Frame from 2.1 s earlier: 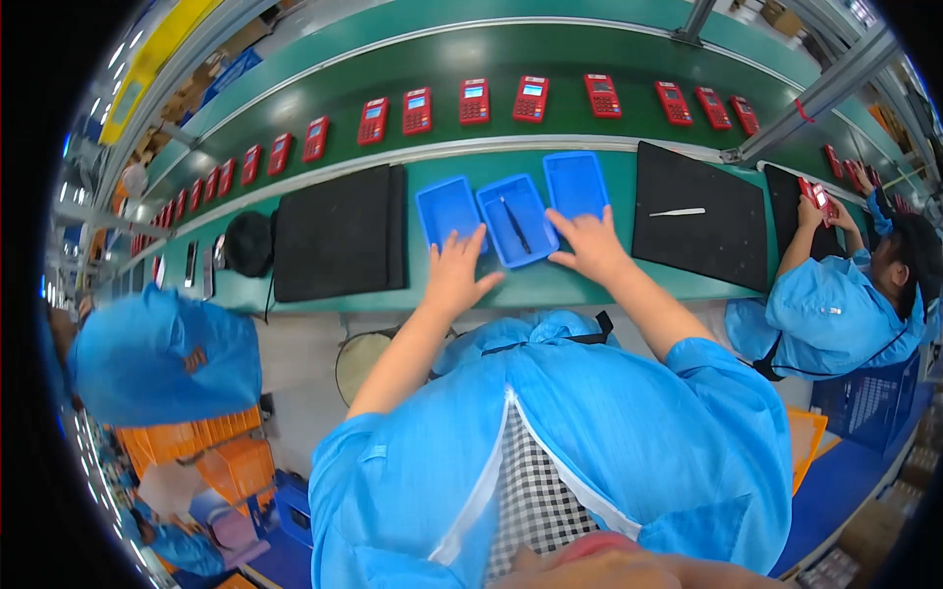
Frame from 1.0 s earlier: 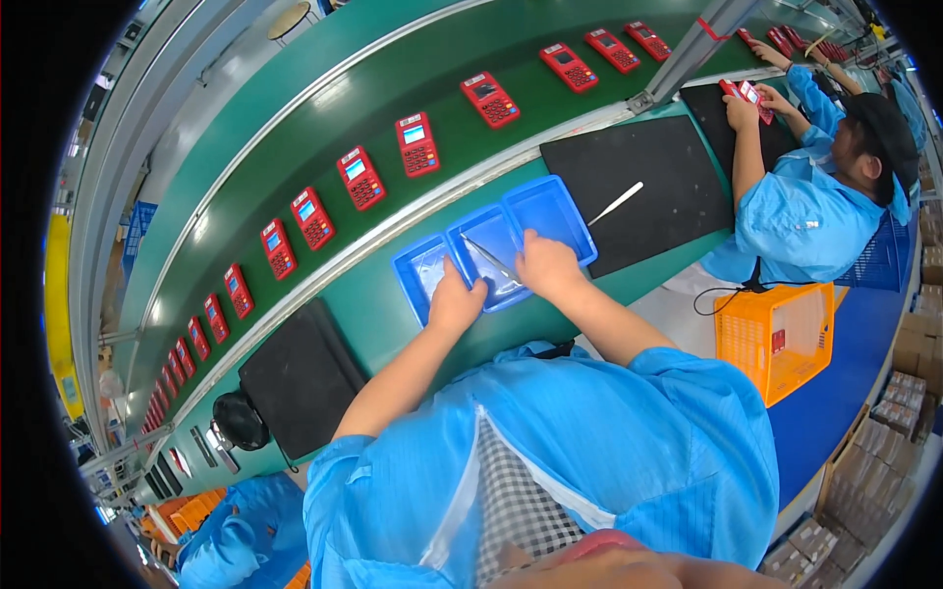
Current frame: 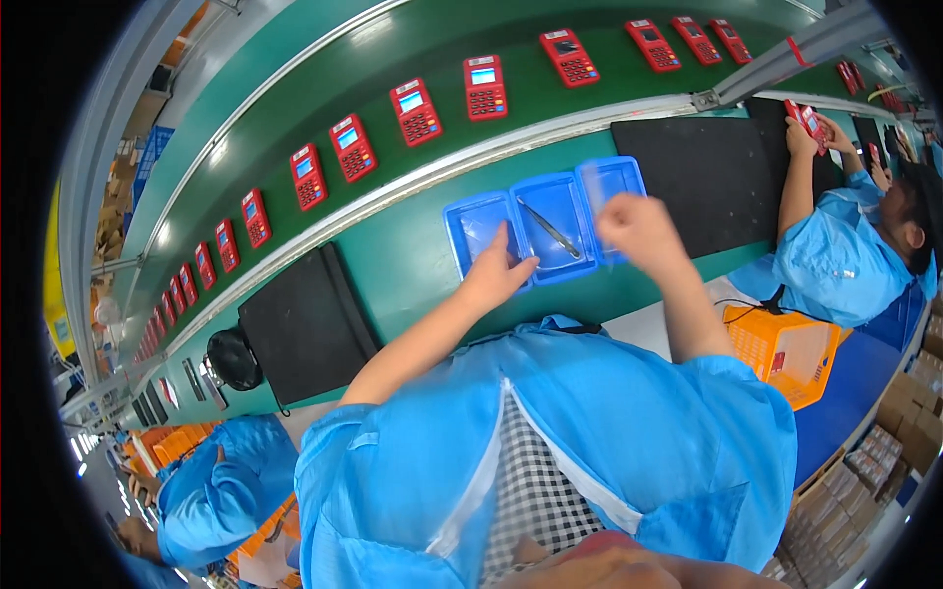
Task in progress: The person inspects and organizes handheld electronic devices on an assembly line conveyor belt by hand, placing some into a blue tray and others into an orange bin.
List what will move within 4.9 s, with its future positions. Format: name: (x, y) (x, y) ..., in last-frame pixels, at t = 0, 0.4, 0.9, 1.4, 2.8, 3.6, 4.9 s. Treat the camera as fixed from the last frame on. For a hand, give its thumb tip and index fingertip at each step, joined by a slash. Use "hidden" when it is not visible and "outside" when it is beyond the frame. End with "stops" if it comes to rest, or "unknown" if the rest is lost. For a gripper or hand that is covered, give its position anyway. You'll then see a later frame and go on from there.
blue plastic tray: (554, 227) (547, 226) (541, 227) (506, 244) (488, 255) (492, 267) (486, 254)
blue plastic tray: (486, 239) (480, 239) (473, 246) (497, 262) (497, 267) hidden hidden
blue plastic tray: (614, 203) (614, 203) (614, 203) (614, 203) (594, 203) (543, 217) hidden
white tweezers: (595, 191) (478, 257) stops
left hand: (533, 264)/(499, 222) (519, 270)/(497, 225) (458, 269)/(441, 242) (462, 247)/(478, 245) (484, 278)/(471, 248) (481, 289)/(496, 269) (446, 244)/(480, 232)
right hand: (608, 216)/(611, 219) (576, 206)/(582, 205) (564, 235)/(583, 232) (538, 247)/(556, 245) (522, 250)/(546, 255) (574, 230)/(555, 232) (554, 232)/(528, 217)

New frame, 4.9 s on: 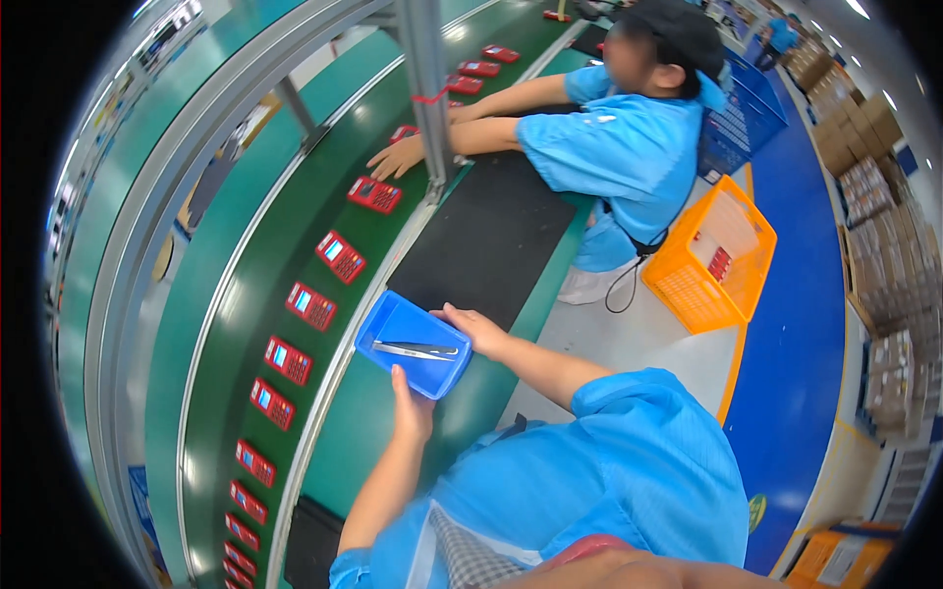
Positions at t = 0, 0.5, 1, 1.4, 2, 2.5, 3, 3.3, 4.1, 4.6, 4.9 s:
blue plastic tray: (415, 346) (334, 289) stops
left hand: (391, 367)/(410, 351) (376, 403)/(375, 388) (344, 494)/(318, 485) (359, 549)/(337, 550) outside outside outside outside unknown
right hand: (446, 303)/(429, 315) (483, 295)/(468, 300) (340, 450)/(332, 435) (346, 456)/(324, 438) (313, 437)/(302, 421) outside outside outside outside outside outside

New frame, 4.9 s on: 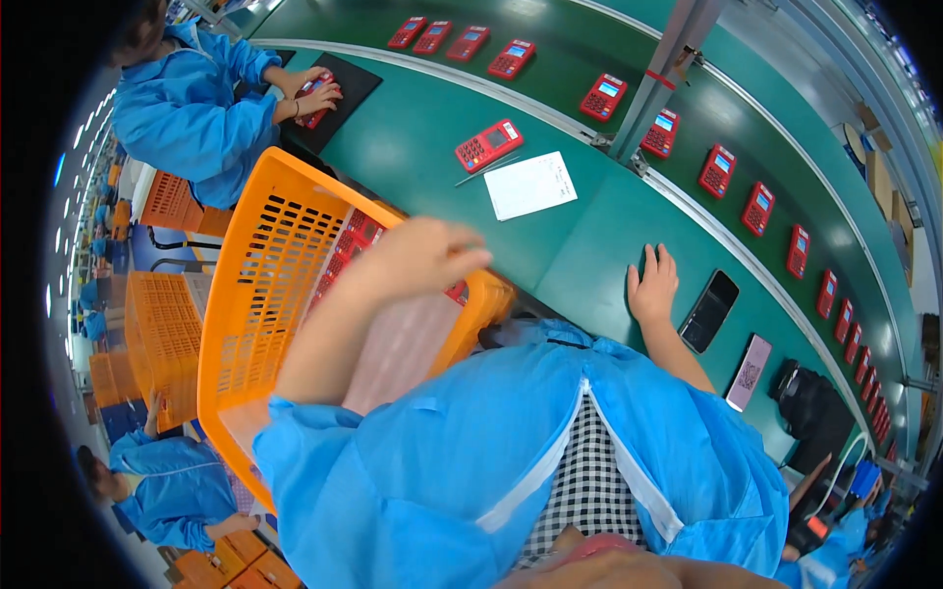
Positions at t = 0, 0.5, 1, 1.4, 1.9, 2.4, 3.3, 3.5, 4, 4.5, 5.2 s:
red handheld card terminal: (488, 144) (487, 153) (532, 179) (623, 222) (624, 225) (633, 224) (637, 222) (638, 221) (627, 219) (623, 209) (556, 196)
left hand: (483, 254)/(474, 241) (488, 171)/(474, 147) (558, 179)/(533, 183) (615, 227)/(584, 212) (591, 242)/(600, 219) (621, 255)/(629, 254) (632, 264)/(632, 262) (636, 264)/(635, 259) (621, 259)/(626, 250) (598, 246)/(619, 231) (492, 150)/(496, 137)
right hand: (635, 270)/(651, 249) (629, 278)/(644, 257) (626, 273)/(641, 252) (614, 266)/(637, 237) (614, 266)/(631, 242) (625, 270)/(638, 247) (627, 272)/(637, 249) (627, 272)/(637, 248) (622, 269)/(631, 244) (624, 236)/(619, 230) (566, 213)/(557, 222)

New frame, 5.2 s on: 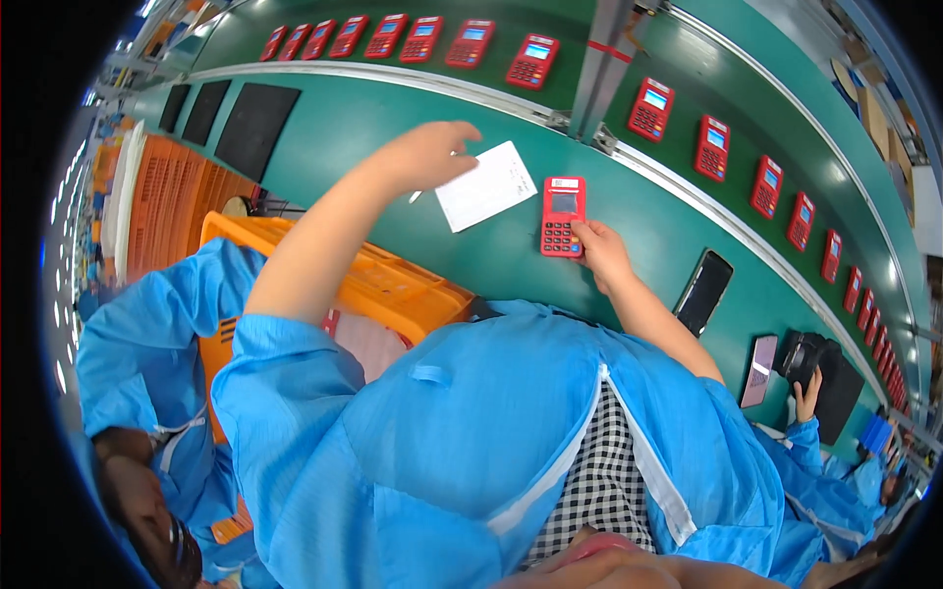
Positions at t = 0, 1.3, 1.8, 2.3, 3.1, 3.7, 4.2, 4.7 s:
red handheld card terminal: (563, 216) (486, 173) stops
left hand: (472, 168)/(474, 143) (422, 169)/(413, 157) (422, 163)/(414, 151) (418, 147)/(406, 127) (420, 131)/(422, 114) (402, 139)/(398, 129) (397, 113)/(397, 110) (437, 123)/(433, 113)
right hand: (573, 221)/(563, 228) (572, 216)/(574, 219) (570, 210)/(572, 212) (565, 203)/(567, 206) (545, 199)/(547, 200) (548, 197)/(551, 198) (561, 180)/(561, 184) (562, 158)/(560, 159)

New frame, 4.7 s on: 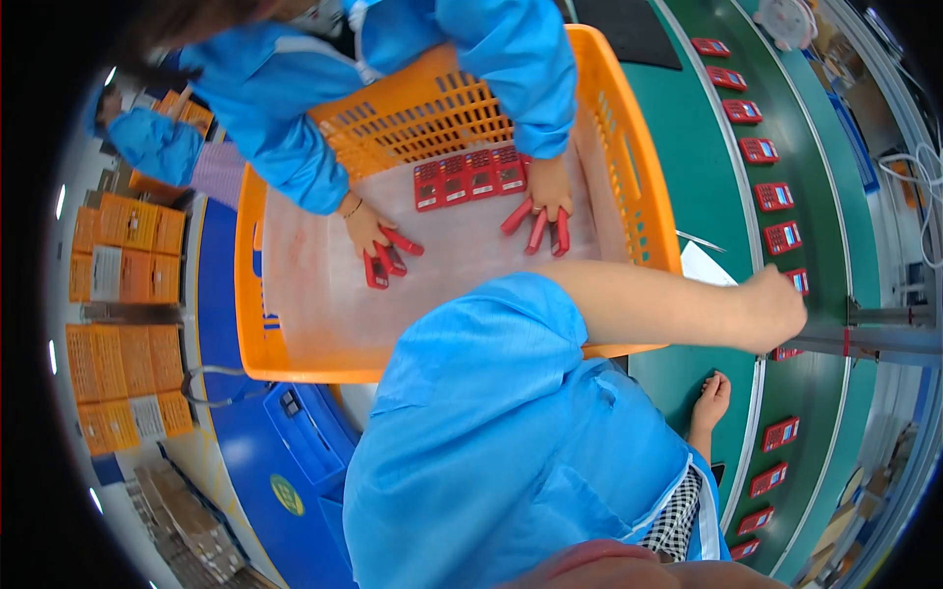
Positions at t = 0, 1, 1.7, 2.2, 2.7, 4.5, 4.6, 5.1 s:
left hand: (764, 330)/(766, 322) (716, 324)/(712, 316) (697, 309)/(695, 297) (678, 309)/(683, 298) (684, 315)/(688, 300) (697, 313)/(692, 298) (697, 310)/(692, 295) (700, 300)/(695, 286)
right hand: (715, 377)/(712, 374) (706, 366)/(705, 363) (697, 357)/(699, 354) (682, 370)/(697, 365) (684, 370)/(698, 364) (687, 369)/(703, 362) stops

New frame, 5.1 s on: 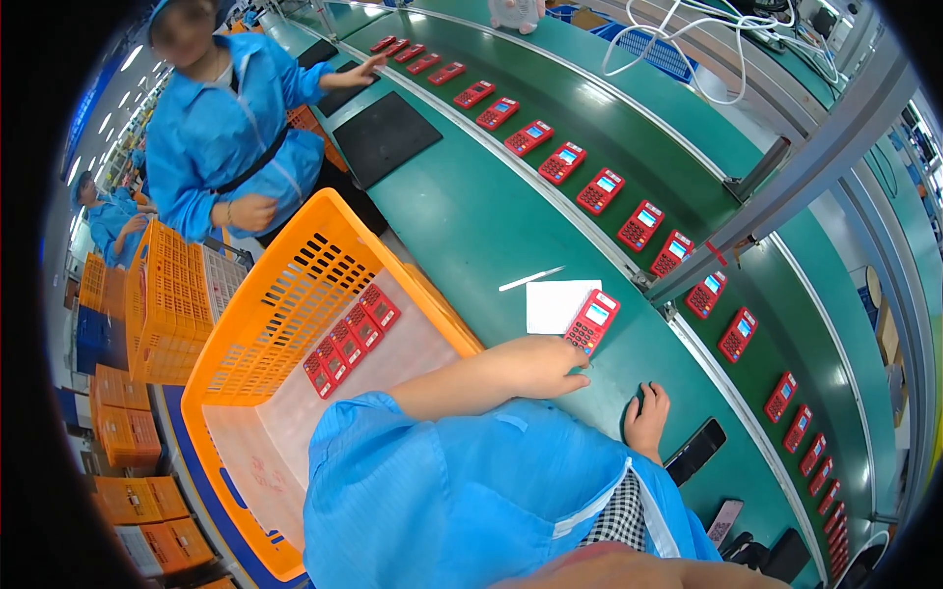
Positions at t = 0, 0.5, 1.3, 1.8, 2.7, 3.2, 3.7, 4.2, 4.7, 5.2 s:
left hand: (583, 384)/(579, 368) (574, 375)/(570, 361) (556, 353)/(555, 340) (541, 339)/(544, 325) (528, 322)/(531, 311) (505, 310)/(508, 299) (496, 299)/(501, 289) (510, 300)/(512, 294) (515, 296)/(518, 288) (512, 292)/(514, 285)
right hand: (635, 402)/(645, 387) (629, 397)/(639, 382) (621, 385)/(630, 370) (610, 375)/(619, 361) (601, 364)/(610, 351) (589, 352)/(599, 338) (581, 346)/(589, 332) (589, 349)/(599, 333) (592, 344)/(601, 329) (589, 340)/(598, 325)

